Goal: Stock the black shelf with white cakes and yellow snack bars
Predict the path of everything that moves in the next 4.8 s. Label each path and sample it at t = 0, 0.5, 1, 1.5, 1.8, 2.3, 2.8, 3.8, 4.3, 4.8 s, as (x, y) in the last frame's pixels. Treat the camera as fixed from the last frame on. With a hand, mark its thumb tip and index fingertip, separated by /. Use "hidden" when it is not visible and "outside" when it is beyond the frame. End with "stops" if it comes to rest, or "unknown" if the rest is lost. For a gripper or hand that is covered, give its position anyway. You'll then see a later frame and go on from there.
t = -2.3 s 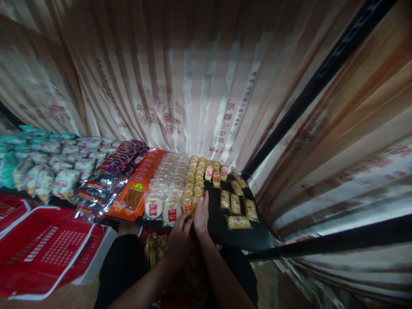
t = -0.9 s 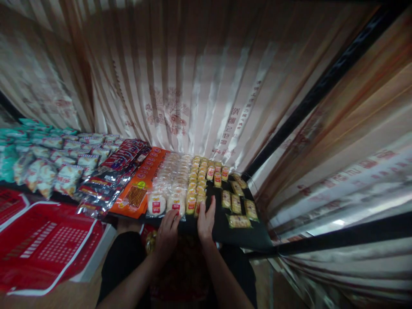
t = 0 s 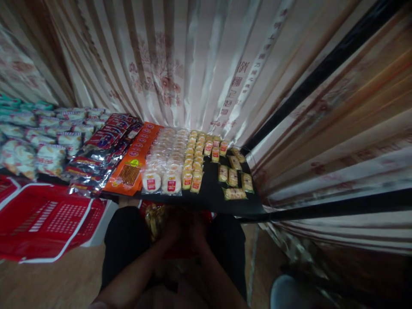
yellow snack bar with red label: hidden hidden (183, 229) (193, 228) (199, 223) (210, 217) (214, 209) (217, 157) (220, 150) (220, 148)
left hand: (182, 222)/(186, 216) (183, 220)/(186, 215) (178, 224)/(183, 218) (186, 218)/(191, 222) (192, 221)/(197, 221) (206, 219)/(203, 213) (207, 208)/(211, 200) (220, 166)/(218, 160) unknown
right hand: (191, 217)/(187, 212) (188, 223)/(182, 216) (187, 229)/(180, 222) (194, 232)/(188, 219) (199, 226)/(194, 223) (210, 217)/(204, 216) (212, 213)/(210, 197) (219, 164)/(214, 160) (215, 156)/(211, 150) (218, 153)/(211, 149)

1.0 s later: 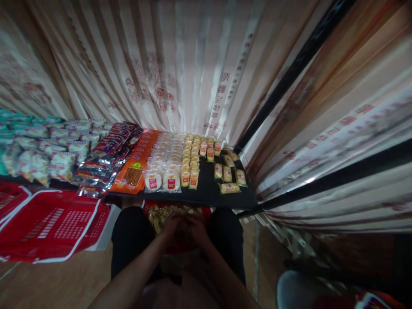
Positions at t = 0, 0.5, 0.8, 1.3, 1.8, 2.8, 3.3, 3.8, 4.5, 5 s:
yellow snack bar with red label: (184, 222) (193, 220) (198, 214) (209, 208) (213, 200) (214, 154) (217, 148) (217, 146) stops
left hand: (180, 220)/(184, 214) (186, 213)/(191, 216) (192, 215)/(196, 214) (204, 211)/(202, 207) (205, 200)/(208, 193) (214, 163)/(213, 158) unknown
right hand: (189, 224)/(181, 218) (194, 224)/(189, 214) (198, 218)/(194, 216) (207, 207)/(203, 209) (209, 205)/(207, 191) (214, 163)/(210, 159) (211, 155)/(207, 151) (213, 153)/(207, 149) (218, 156)/(215, 152) (214, 152)/(214, 150)

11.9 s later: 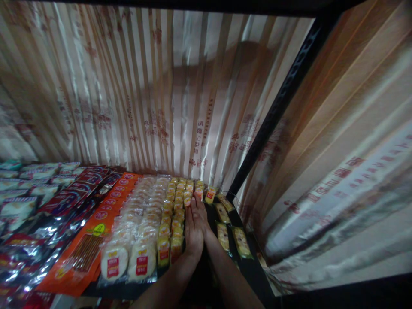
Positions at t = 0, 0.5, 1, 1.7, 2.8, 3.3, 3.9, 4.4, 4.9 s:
yellow snack bar with red label: (228, 277) (228, 277) (228, 277) (228, 277) (228, 277) (228, 277) (228, 277) (233, 284) (223, 282)
left hand: (195, 214)/(191, 205) (194, 216)/(192, 206) (192, 215)/(191, 206) (193, 216)/(191, 208) (193, 220)/(192, 212) (204, 215)/(205, 209) (206, 222)/(204, 215) (221, 287)/(228, 269) (211, 285)/(214, 266)

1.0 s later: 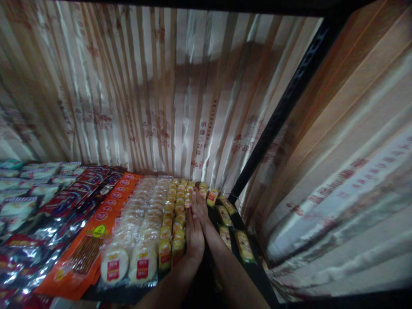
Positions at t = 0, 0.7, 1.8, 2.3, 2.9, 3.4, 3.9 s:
yellow snack bar with red label: hidden (234, 286) (234, 286) (234, 286) (234, 286) outside outside
left hand: (194, 217)/(192, 207) (195, 218)/(192, 210) (195, 222)/(194, 214) (206, 218)/(207, 211) (208, 225)/(206, 217) (223, 292)/(231, 273) (214, 290)/(216, 270)
right hand: (194, 193)/(194, 188) (193, 190)/(195, 188) (201, 209)/(195, 212) unknown

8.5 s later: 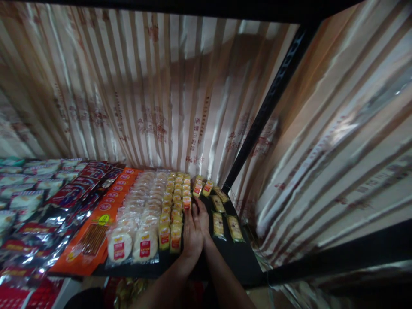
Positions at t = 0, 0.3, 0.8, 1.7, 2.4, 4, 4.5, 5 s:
yellow snack bar with red label: (197, 190) (198, 188) (198, 188) (197, 211) (188, 212) stops
left hand: (195, 219)/(191, 209) (196, 222)/(191, 212) (195, 222)/(190, 214) (194, 231)/(188, 222) (198, 240)/(188, 225) unknown
right hand: (195, 205)/(194, 197) (199, 194)/(200, 185) (195, 192)/(196, 188) (196, 215)/(203, 199) (188, 217)/(193, 202) (190, 214)/(190, 204) (203, 220)/(203, 210) (213, 238)/(209, 228)

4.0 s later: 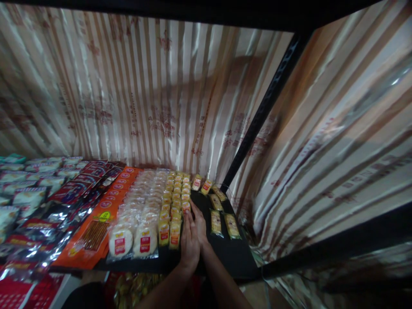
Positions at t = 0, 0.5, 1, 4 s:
yellow snack bar with red label: (216, 222) (216, 222) (211, 225) (186, 216)
right hand: (189, 212)/(189, 202) (202, 217)/(201, 208) (211, 235)/(207, 225) (191, 224)/(189, 214)

